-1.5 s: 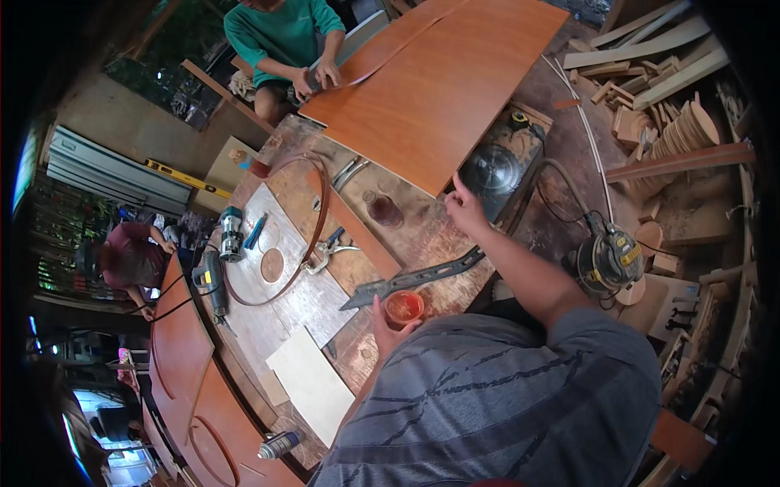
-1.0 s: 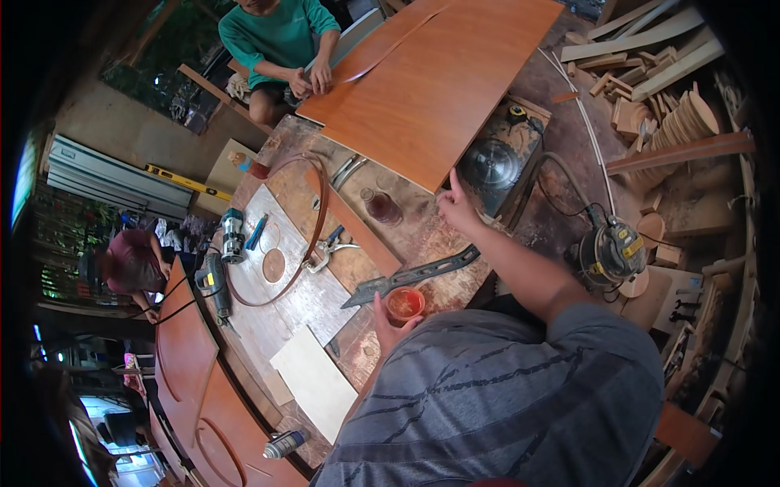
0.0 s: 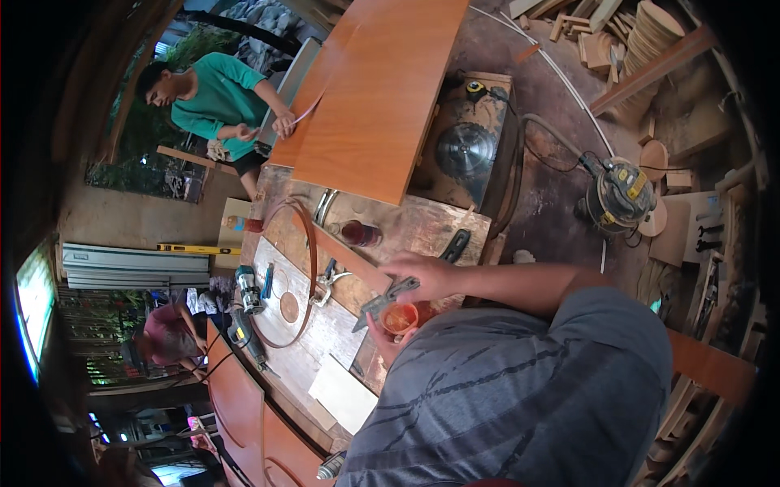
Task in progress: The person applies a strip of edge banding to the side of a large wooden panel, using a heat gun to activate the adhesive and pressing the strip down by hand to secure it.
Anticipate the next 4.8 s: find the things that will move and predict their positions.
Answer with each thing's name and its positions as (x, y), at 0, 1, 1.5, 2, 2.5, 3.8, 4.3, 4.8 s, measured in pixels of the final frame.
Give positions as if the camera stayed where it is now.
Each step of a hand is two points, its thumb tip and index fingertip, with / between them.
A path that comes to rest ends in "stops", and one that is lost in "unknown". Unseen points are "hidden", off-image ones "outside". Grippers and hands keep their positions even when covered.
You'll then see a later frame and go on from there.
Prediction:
small clear plastic cup of orange glue: (399, 319) (433, 230) (429, 225) (422, 219) (424, 219) (413, 224) (396, 246) (389, 290)
left hand: (416, 325)/(365, 310) (455, 244)/(389, 214) (448, 239)/(383, 211) (439, 233)/(374, 204) (440, 233)/(378, 210) (430, 234)/(366, 218) (414, 252)/(351, 251) (407, 298)/(350, 286)
right hand: (401, 290)/(383, 256) (460, 243)/(434, 223) (453, 237)/(418, 210) (449, 230)/(413, 208) (444, 226)/(414, 213) (434, 231)/(399, 212) (423, 248)/(380, 232) (411, 301)/(366, 279)

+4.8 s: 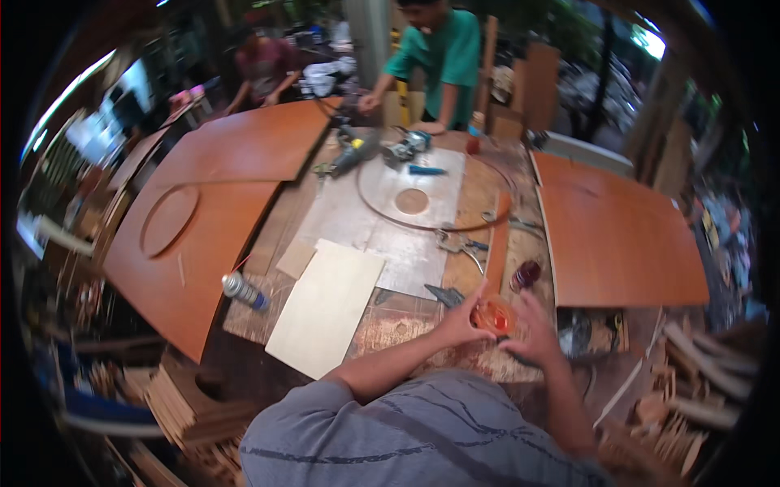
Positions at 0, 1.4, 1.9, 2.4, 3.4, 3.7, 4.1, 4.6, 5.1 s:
small clear plastic cup of orange glue: (494, 318) (499, 300) (500, 302) (497, 302) (518, 300) (533, 307) (528, 301) (524, 297) (499, 308)
left hand: (494, 337)/(482, 277) (504, 319)/(487, 265) (506, 320)/(488, 265) (504, 320)/(483, 267) (518, 324)/(505, 259) (526, 329)/(526, 262) (523, 324)/(517, 258) (522, 319)/(510, 253) (503, 326)/(484, 270)
right hand: (501, 345)/(514, 301) (622, 306)/(628, 299) (610, 309)/(618, 299) (605, 308)/(617, 299) (566, 324)/(578, 298) (527, 343)/(535, 298) (532, 333)/(541, 289) (543, 331)/(547, 297) (612, 310)/(622, 302)

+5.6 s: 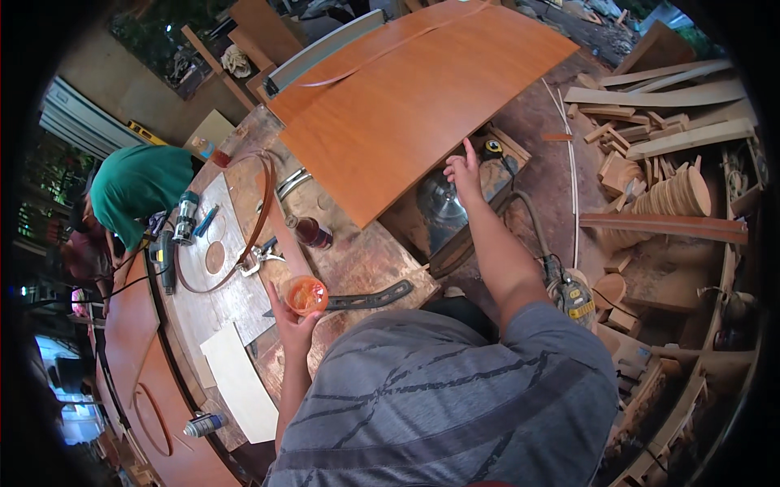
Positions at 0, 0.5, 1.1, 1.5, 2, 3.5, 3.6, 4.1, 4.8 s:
small clear plastic cup of orange glue: (306, 296) (305, 293) (303, 294) (303, 293) (302, 294) (326, 295) (327, 300) (316, 341) hidden
left hand: (322, 307)/(269, 279) (320, 306)/(268, 275) (318, 307)/(266, 277) (318, 305)/(267, 275) (317, 307)/(267, 278) (343, 303)/(286, 288) (346, 306)/(289, 294) (336, 329)/(289, 334) (361, 404)/(364, 402)
right hand: (454, 157)/(464, 138) (433, 182)/(445, 153) (443, 163)/(462, 140) (451, 169)/(459, 148) (435, 180)/(448, 152) (450, 199)/(448, 181) (453, 201)/(451, 182) (393, 236)/(374, 209) (299, 389)/(272, 386)

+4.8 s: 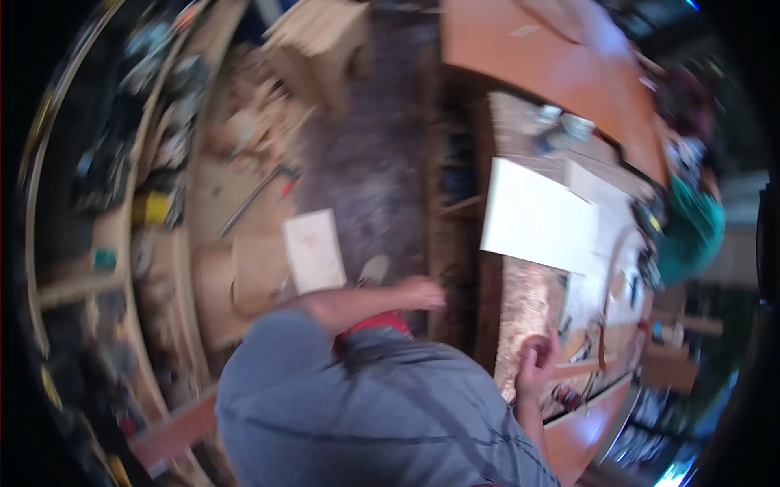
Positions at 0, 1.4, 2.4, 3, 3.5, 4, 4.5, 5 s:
left hand: (438, 304)/(435, 303) (358, 162)/(364, 161) (452, 44)/(453, 48) (461, 42)/(461, 47) (457, 26)/(456, 27) (458, 0)/outside (461, 23)/(460, 25) (461, 7)/outside
right hand: (530, 347)/(553, 327) (474, 214)/(497, 192) (488, 55)/(506, 49) (489, 61)/(511, 51) (486, 57)/(511, 51) (486, 54)/(511, 50) (488, 58)/(514, 52) (490, 63)/(516, 56)

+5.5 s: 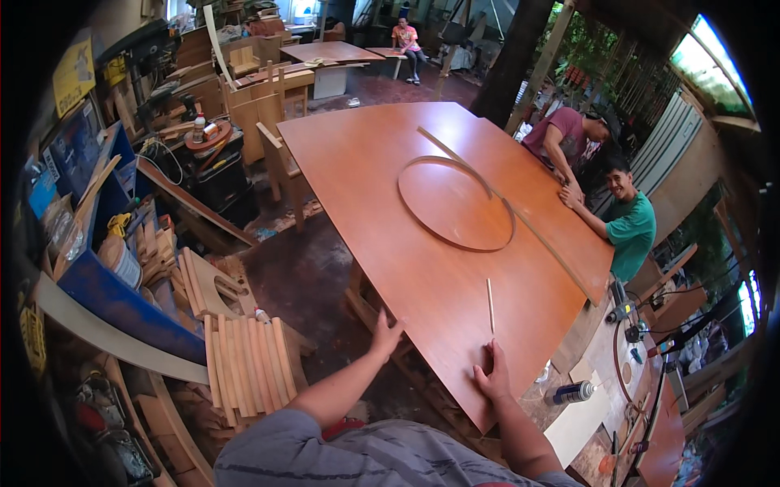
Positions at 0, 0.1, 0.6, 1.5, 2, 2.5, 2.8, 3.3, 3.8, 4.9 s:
left hand: (405, 316)/(386, 301) (408, 322)/(387, 305) (396, 299)/(366, 267) (397, 348)/(400, 313) (420, 358)/(407, 321) (408, 330)/(392, 294) (391, 293)/(368, 262) (416, 337)/(392, 304) (418, 349)/(399, 314) (406, 320)/(383, 291)

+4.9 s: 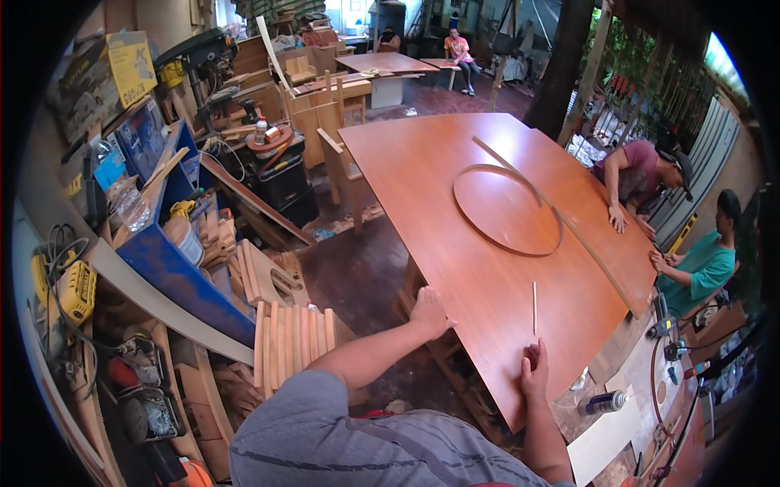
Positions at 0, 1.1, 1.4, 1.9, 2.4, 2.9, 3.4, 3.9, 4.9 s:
left hand: (455, 318)/(436, 290) (466, 338)/(447, 306) (466, 351)/(451, 317) (442, 291)/(424, 264) (466, 342)/(451, 313) (463, 321)/(451, 292) (460, 300)/(440, 271) (452, 279)/(430, 255) (462, 318)/(446, 286)

